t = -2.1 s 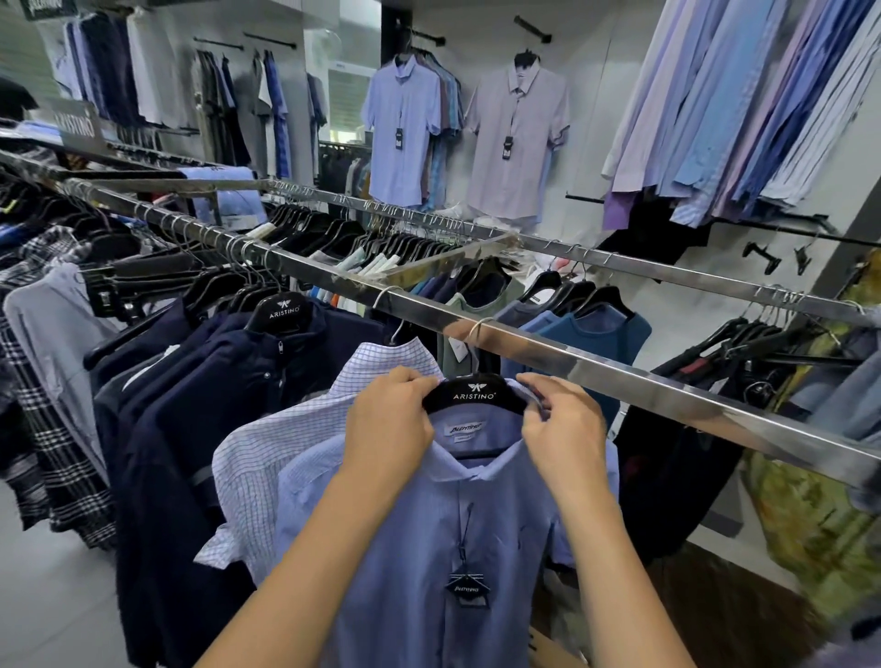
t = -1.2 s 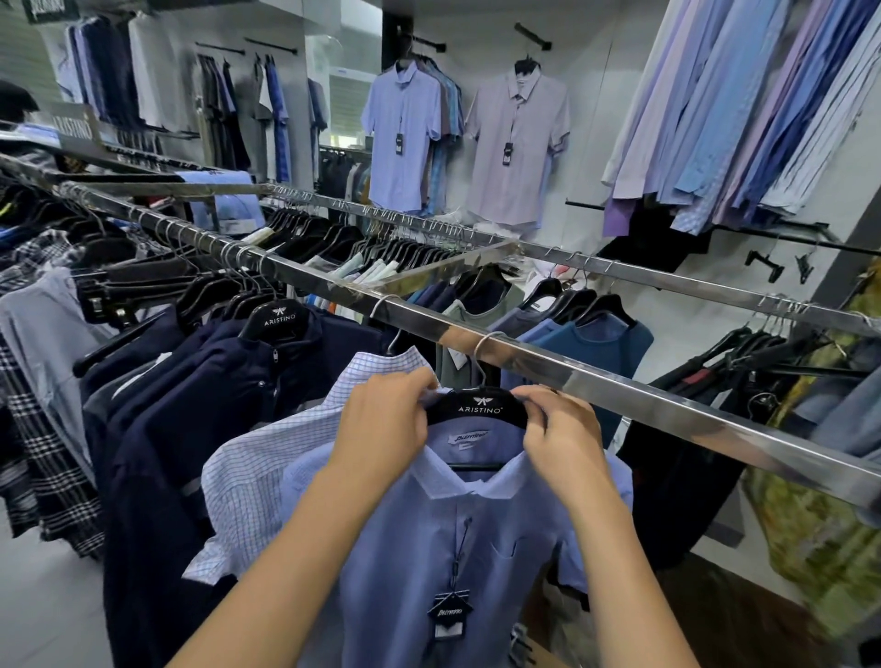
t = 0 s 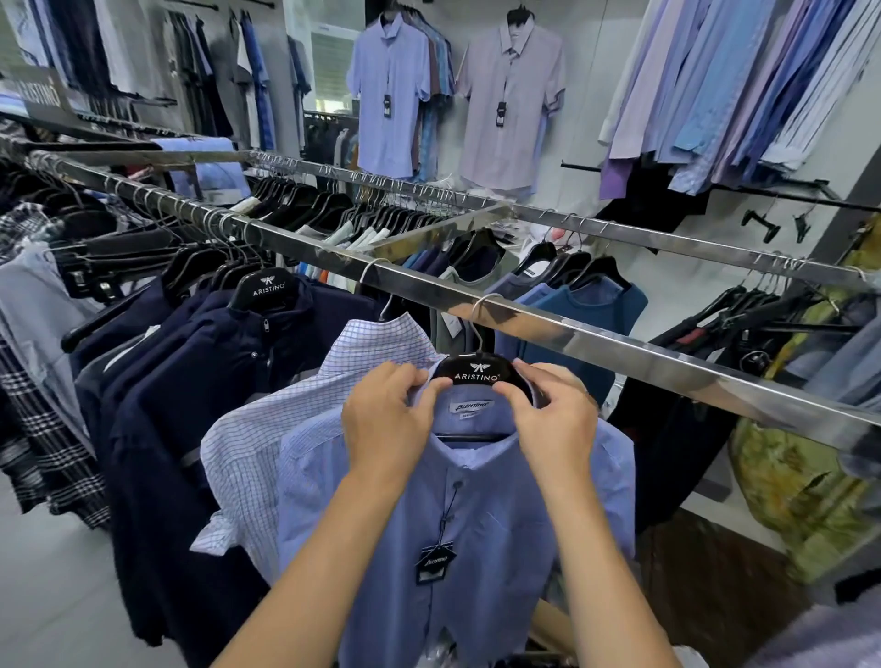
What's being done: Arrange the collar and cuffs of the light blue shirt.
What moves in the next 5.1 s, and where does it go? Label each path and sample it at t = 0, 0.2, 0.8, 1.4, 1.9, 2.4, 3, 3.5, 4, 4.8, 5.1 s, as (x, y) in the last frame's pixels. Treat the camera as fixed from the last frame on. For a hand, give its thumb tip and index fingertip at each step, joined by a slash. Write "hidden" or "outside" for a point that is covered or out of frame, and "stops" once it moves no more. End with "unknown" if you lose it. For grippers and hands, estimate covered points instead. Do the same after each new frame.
light blue short-sleeved shirt on a hanger: (454, 537) (447, 533) (451, 513) (423, 549) (442, 541) (425, 540) (400, 543) (400, 541) (408, 543) (411, 544) (415, 537)
left hand: (441, 379)/(421, 391) (425, 383)/(403, 416) (446, 438)/(461, 465) (311, 448)/(289, 420) (277, 475)/(291, 426) (311, 530)/(302, 517) (295, 532)/(276, 535) (264, 544)/(260, 541) (296, 558)/(299, 557) (223, 563)/(226, 539) (168, 580)/(154, 552)
right hand: (499, 384)/(511, 366) (528, 399)/(533, 409) (474, 441)/(476, 468) (366, 528)/(375, 527) (314, 492)/(312, 494) (320, 468)/(310, 458) (305, 469)/(294, 463) (304, 465)/(294, 457) (299, 464)/(289, 456) (306, 460)/(299, 454) (307, 453)/(304, 451)

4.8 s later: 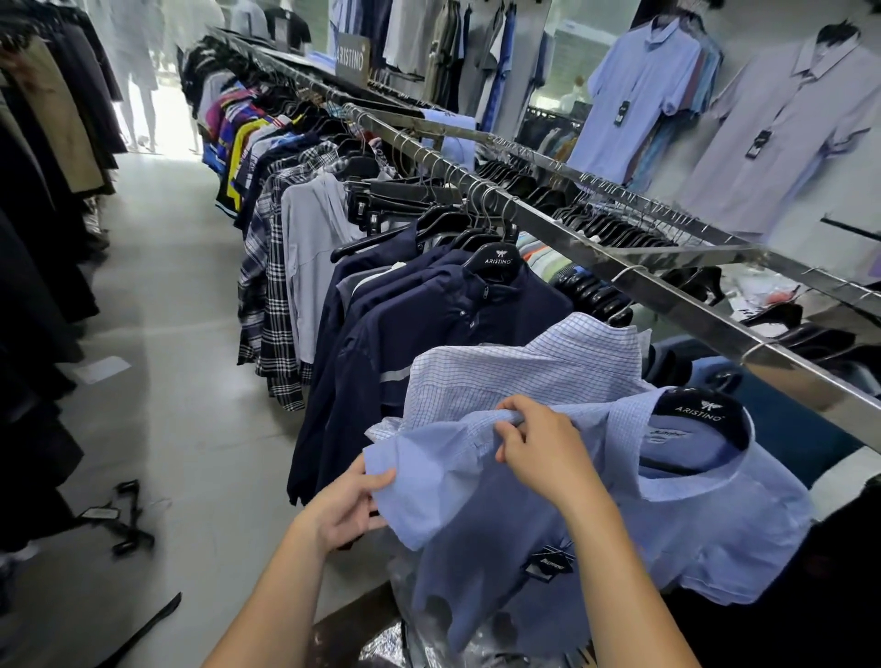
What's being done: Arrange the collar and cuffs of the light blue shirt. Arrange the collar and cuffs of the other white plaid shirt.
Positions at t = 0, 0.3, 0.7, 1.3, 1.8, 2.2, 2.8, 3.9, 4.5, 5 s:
light blue short-sleeved shirt on a hanger: (564, 544) (569, 540) (573, 537) (615, 545) (618, 552) (616, 558) (595, 548) (604, 536) (664, 595) outside
left hand: (398, 472)/(398, 454) (357, 463)/(352, 437) (357, 458)/(364, 458) (581, 394)/(576, 398) (706, 416)/(673, 403) (688, 405)/(673, 414) (659, 385)/(631, 391) (630, 429)/(656, 419) (649, 495)/(668, 492) (602, 389)/(611, 384)
right hand: (502, 422)/(495, 414) (502, 416)/(498, 413) (503, 416)/(498, 404) (653, 420)/(653, 453) (797, 552)/(826, 536) (805, 612)/(760, 607) (813, 662)/(819, 660) (717, 438)/(708, 437) (654, 407)/(738, 390) (691, 440)/(800, 421)

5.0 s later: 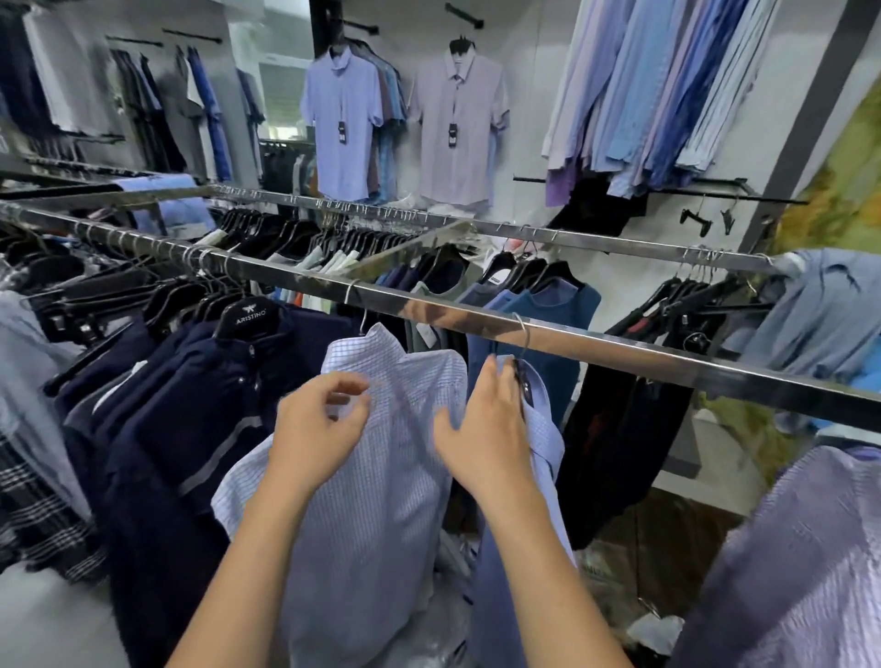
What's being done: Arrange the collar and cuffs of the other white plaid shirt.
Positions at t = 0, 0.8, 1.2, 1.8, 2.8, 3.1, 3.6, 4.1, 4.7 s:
light blue short-sleeved shirt on a hanger: (516, 565) (465, 484) stops
white plaid shirt on a hanger: (365, 503) (308, 479) (320, 483) (307, 486) (324, 479) (341, 471) (354, 466) (354, 468) (348, 482)
left hand: (367, 396)/(370, 389) (322, 361)/(340, 342) (340, 380)/(338, 362) (315, 388)/(308, 384) (312, 377)/(312, 370) (353, 337)/(366, 331) (360, 352)/(365, 333) (370, 334)/(377, 338) (359, 355)/(381, 372)
right hand: (443, 401)/(500, 349) (382, 378)/(398, 356) (359, 375)/(334, 333) (355, 378)/(349, 382) (376, 326)/(385, 323) (376, 326)/(376, 330) (390, 319)/(390, 324) (377, 328)/(375, 334) (369, 355)/(360, 360)

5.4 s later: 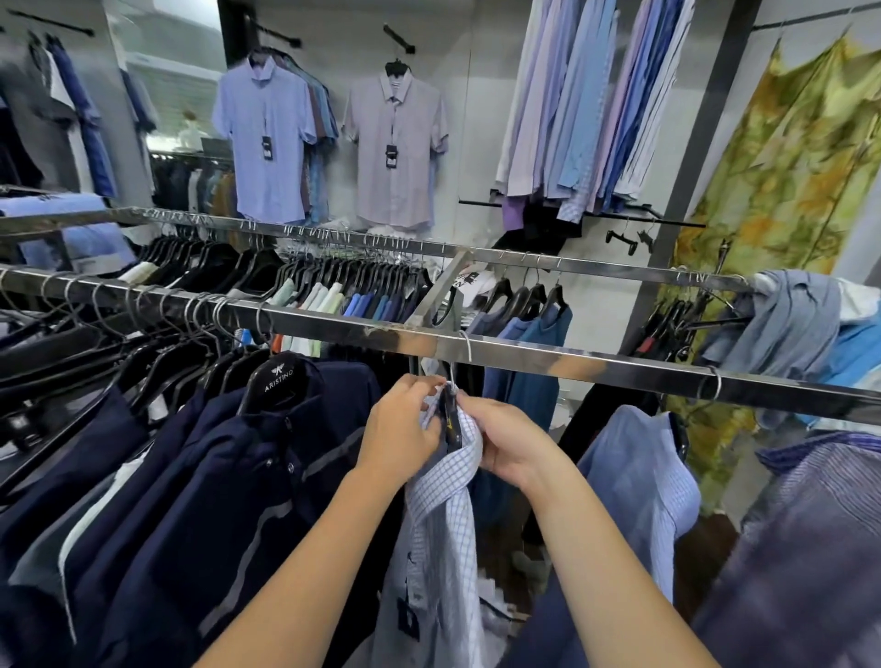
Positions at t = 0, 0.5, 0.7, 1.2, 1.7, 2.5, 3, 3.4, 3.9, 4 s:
white plaid shirt on a hanger: (434, 565) (435, 557) (432, 555) (433, 563) (436, 567) (413, 602) (400, 602) (401, 599) (449, 618) (462, 629)
left hand: (436, 416)/(441, 382) (433, 398)/(446, 381) (435, 403)/(446, 386) (448, 409)/(434, 435) (441, 454)/(435, 485) (429, 478)/(425, 475) (436, 462)/(425, 471) (430, 472)/(422, 482) (445, 499)/(451, 502) (447, 514)/(446, 520)
right hand: (450, 395)/(435, 406) (456, 433)/(440, 424) (451, 425)/(439, 435) (460, 424)/(491, 432) (461, 418)/(459, 433) (449, 443)/(439, 450) (443, 440)/(429, 427) (447, 444)/(444, 447) (449, 448)/(471, 432) (439, 467)/(474, 448)

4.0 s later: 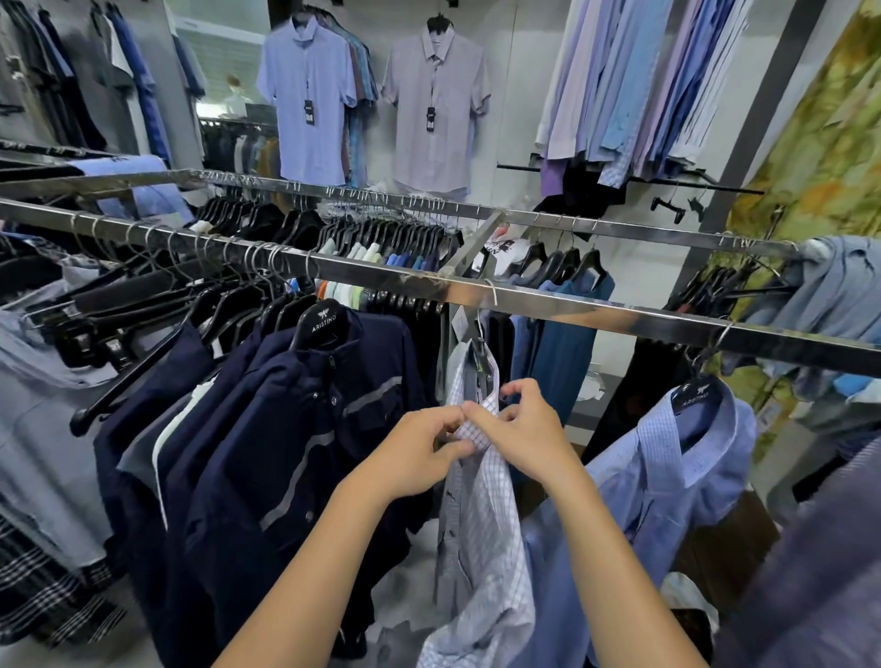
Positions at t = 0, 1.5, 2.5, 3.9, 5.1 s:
white plaid shirt on a hanger: (479, 537) (402, 527) (402, 527) (374, 543) (390, 505)
left hand: (470, 443)/(469, 448) (362, 580)/(380, 580) (357, 600)/(363, 573) (169, 578)/(182, 594) (245, 658)/(247, 634)
right hand: (464, 401)/(497, 390) (355, 505)/(373, 547) (331, 488)/(336, 532) (316, 460)/(334, 471) (136, 596)/(156, 593)

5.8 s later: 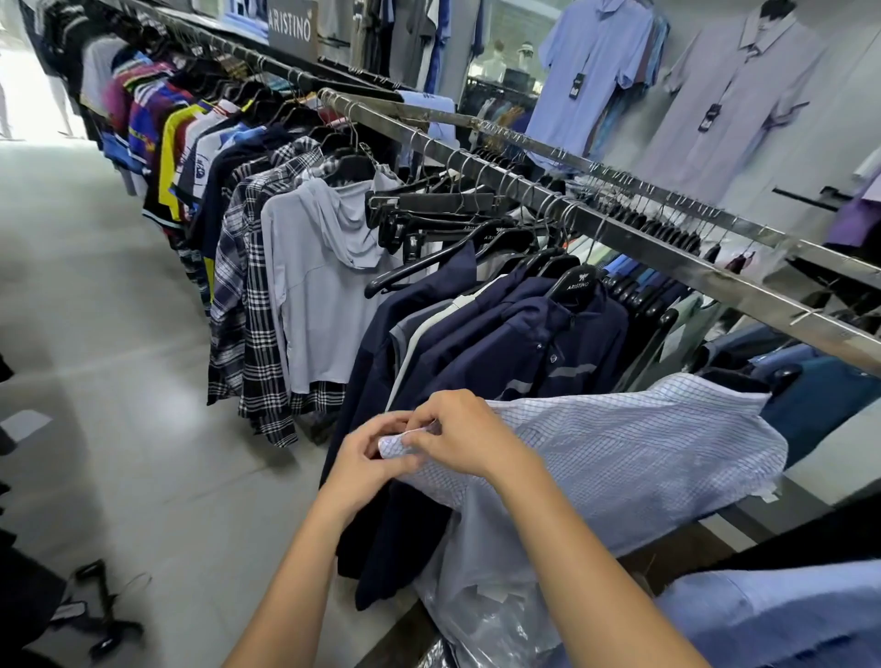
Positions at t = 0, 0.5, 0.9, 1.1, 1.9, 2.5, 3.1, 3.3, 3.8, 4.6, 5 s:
light blue short-sleeved shirt on a hanger: (778, 620) (778, 620) (778, 620) (778, 620) (778, 620) (778, 620) (778, 620) outside outside outside outside
white plaid shirt on a hanger: (592, 482) (578, 487) (597, 484) (588, 495) (631, 548) (652, 533) (668, 577) (666, 577) (652, 544) (631, 516) (639, 539)
left hand: (419, 466)/(417, 427) (393, 439)/(408, 443) (442, 453)/(445, 448) (479, 437)/(484, 441) (650, 424)/(661, 428) (696, 364)/(722, 357) (713, 434)/(699, 427) (705, 423)/(691, 418) (712, 428)/(697, 429) (749, 391)/(719, 396) (694, 436)/(687, 424)
right hand: (402, 439)/(406, 439) (518, 417)/(514, 415) (561, 377)/(569, 402) (632, 369)/(642, 410) (731, 465)/(727, 498) (724, 449)/(732, 484) (793, 509)/(803, 501) outside outside (767, 429)/(798, 400) (673, 467)/(668, 471)

